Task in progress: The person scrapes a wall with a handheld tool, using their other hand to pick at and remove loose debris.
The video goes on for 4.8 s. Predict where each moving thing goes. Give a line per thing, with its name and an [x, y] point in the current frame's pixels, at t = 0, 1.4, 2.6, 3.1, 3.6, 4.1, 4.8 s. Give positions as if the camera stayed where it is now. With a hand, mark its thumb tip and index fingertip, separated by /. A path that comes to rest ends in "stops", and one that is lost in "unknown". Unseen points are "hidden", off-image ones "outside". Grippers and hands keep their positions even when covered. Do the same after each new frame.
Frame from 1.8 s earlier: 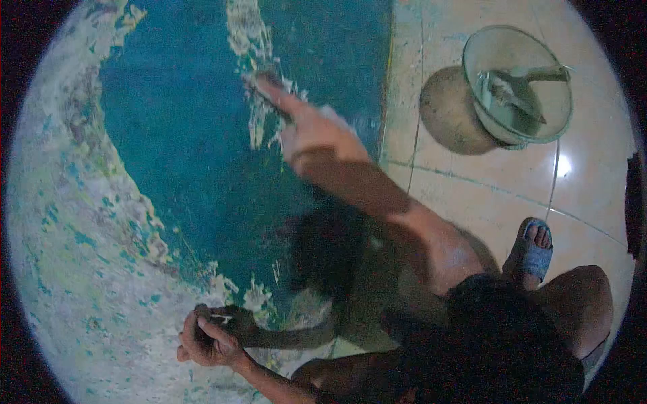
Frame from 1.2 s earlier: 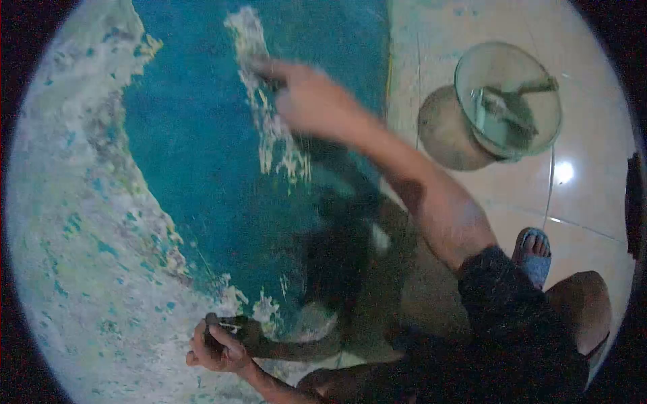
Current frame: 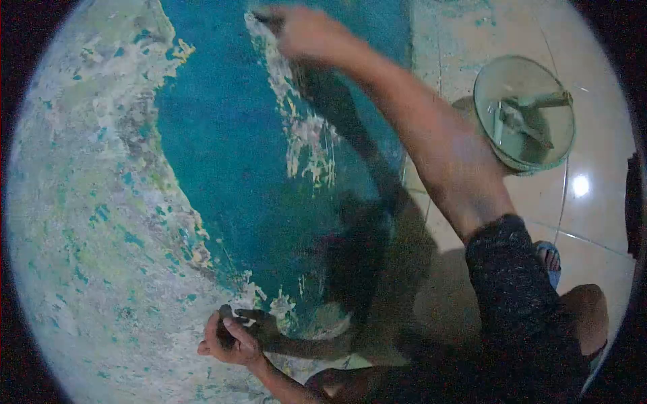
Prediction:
metal paint scraper: [269, 18] [269, 61] [261, 48] [240, 12] [233, 10] [224, 21] [252, 93]
right hand: [280, 39]/[257, 14] [288, 83]/[268, 57] [268, 57]/[251, 35] [254, 26]/[231, 8] [240, 23]/[226, 10] [227, 12]/[212, 3] [278, 114]/[253, 87]

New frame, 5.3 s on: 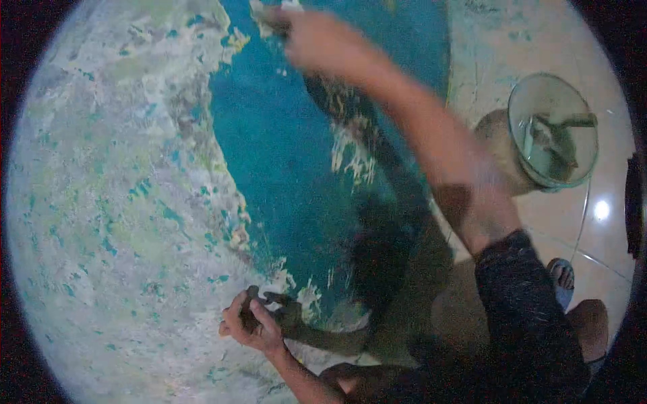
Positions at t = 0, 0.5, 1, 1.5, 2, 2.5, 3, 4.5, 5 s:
metal paint scraper: [273, 18] [263, 9] [273, 62] [244, 20] [242, 36] [246, 79] [247, 8] [305, 119] [318, 204]
small dark scraping piece: [251, 302] [252, 300] [245, 304] [241, 308] [239, 311] [240, 320] [241, 316] [262, 315] [266, 314]
left hand: [249, 300]/[241, 294] [254, 297]/[246, 291] [247, 304]/[235, 297] [241, 307]/[229, 299] [240, 316]/[228, 309] [240, 319]/[228, 311] [242, 316]/[231, 309] [262, 314]/[256, 309] [262, 317]/[255, 312]
right hand: [291, 42]/[266, 22] [285, 26]/[257, 11] [299, 81]/[268, 51] [292, 76]/[257, 52] [276, 63]/[245, 49] [278, 94]/[236, 60] [272, 31]/[246, 8] [312, 151]/[295, 112] [328, 242]/[311, 202]

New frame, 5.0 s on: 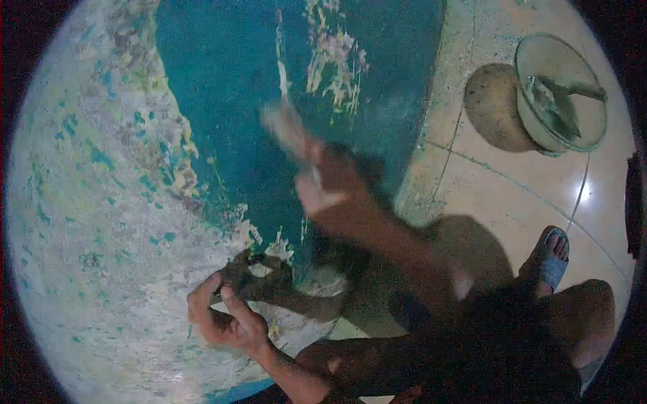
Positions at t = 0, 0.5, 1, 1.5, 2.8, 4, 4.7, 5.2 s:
metal paint scraper: [288, 129] [303, 182] [306, 164] [316, 111] [347, 187] [370, 179] [370, 158] [357, 179]
small dark scraping piece: [226, 281] [236, 274] [239, 279] [239, 280] [304, 232] [310, 226] [283, 246] [264, 245]
left hand: [221, 286]/[213, 279] [232, 279]/[226, 271] [243, 288]/[234, 281] [241, 290]/[234, 281] [309, 242]/[298, 224] [305, 236]/[301, 221] [281, 253]/[273, 238] [256, 256]/[252, 245]
right hand: [301, 181]/[279, 128] [319, 220]/[301, 176] [319, 202]/[308, 164] [321, 160]/[319, 127] [345, 198]/[338, 174] [370, 203]/[364, 182] [366, 180]/[370, 148] [351, 214]/[345, 201]

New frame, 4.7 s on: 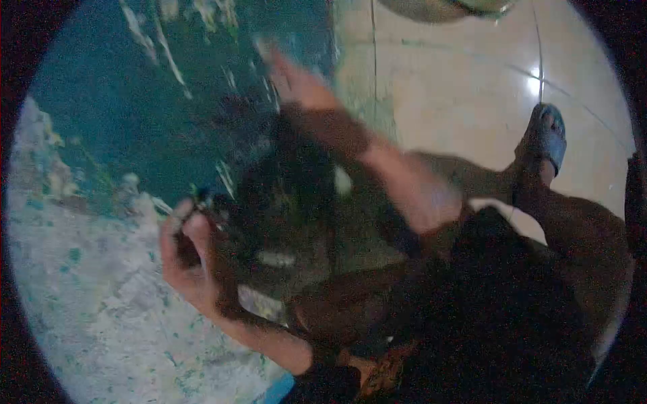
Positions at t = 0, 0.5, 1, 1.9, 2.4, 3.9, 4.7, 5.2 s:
metal paint scraper: [270, 56] [269, 91] [293, 89] [279, 114] [272, 127] [272, 128] [251, 149] [259, 164]
small dark scraping piece: [198, 205] [180, 215] [169, 225] [180, 215] [185, 222] [199, 215] [187, 230] [193, 226]
left hand: [196, 214]/[185, 201] [173, 233]/[169, 223] [160, 234]/[157, 225] [174, 225]/[168, 216] [182, 233]/[175, 224] [199, 229]/[188, 216] [187, 244]/[179, 232] [187, 237]/[178, 225]
right hand: [276, 83]/[267, 45] [276, 133]/[266, 124] [287, 107]/[277, 105] [297, 135]/[283, 110] [286, 157]/[276, 129] [280, 140]/[265, 120] [272, 188]/[259, 165] [270, 182]/[258, 159]

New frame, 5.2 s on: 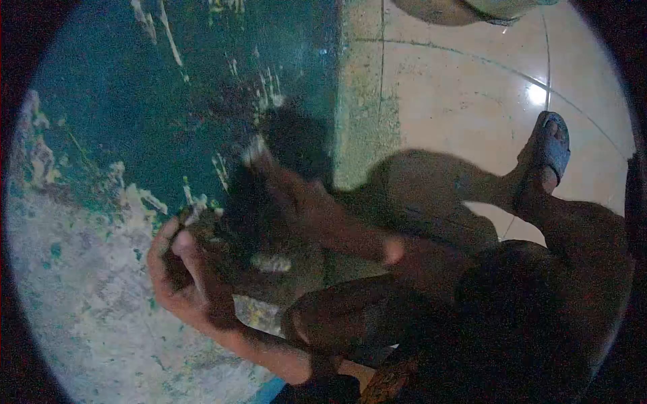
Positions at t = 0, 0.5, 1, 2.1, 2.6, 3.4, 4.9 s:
metal paint scraper: [260, 157] [280, 131] [285, 161] [248, 118] [234, 163] [197, 148] [229, 22]
small dark scraping piece: [185, 219] [184, 222] [187, 233] [180, 200] [183, 228] [171, 228] [165, 225]
left hand: [178, 231]/[169, 217] [180, 232]/[170, 218] [184, 244]/[174, 231] [179, 214]/[169, 202] [179, 238]/[169, 226] [165, 239]/[158, 228] [158, 236]/[151, 225]
right hand: [271, 177]/[259, 151] [285, 153]/[274, 126] [287, 179]/[274, 150] [269, 155]/[249, 123] [245, 192]/[225, 166] [210, 171]/[185, 141] [227, 40]/[220, 32]

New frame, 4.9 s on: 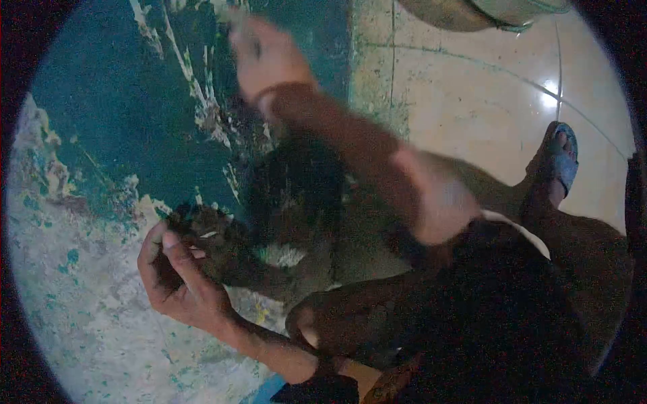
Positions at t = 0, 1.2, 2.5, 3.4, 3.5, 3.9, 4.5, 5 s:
metal paint scraper: [239, 24] [233, 147] [265, 108] [270, 140] [264, 111] [267, 102] [265, 129] [258, 105]
small dark scraping piece: [174, 224] [182, 226] [196, 211] [188, 232] [191, 229] [186, 221] [185, 225] [183, 216]
left hand: [167, 235]/[161, 224] [169, 235]/[163, 225] [191, 225]/[183, 214] [182, 239]/[174, 227] [193, 247]/[183, 236] [184, 234]/[175, 221] [179, 233]/[169, 218] [174, 227]/[166, 214]
right hand: [236, 43]/[230, 34] [242, 175]/[222, 135] [280, 146]/[276, 127] [280, 168]/[272, 144] [277, 153]/[271, 131] [282, 149]/[275, 117] [283, 167]/[267, 144] [272, 134]/[260, 110]

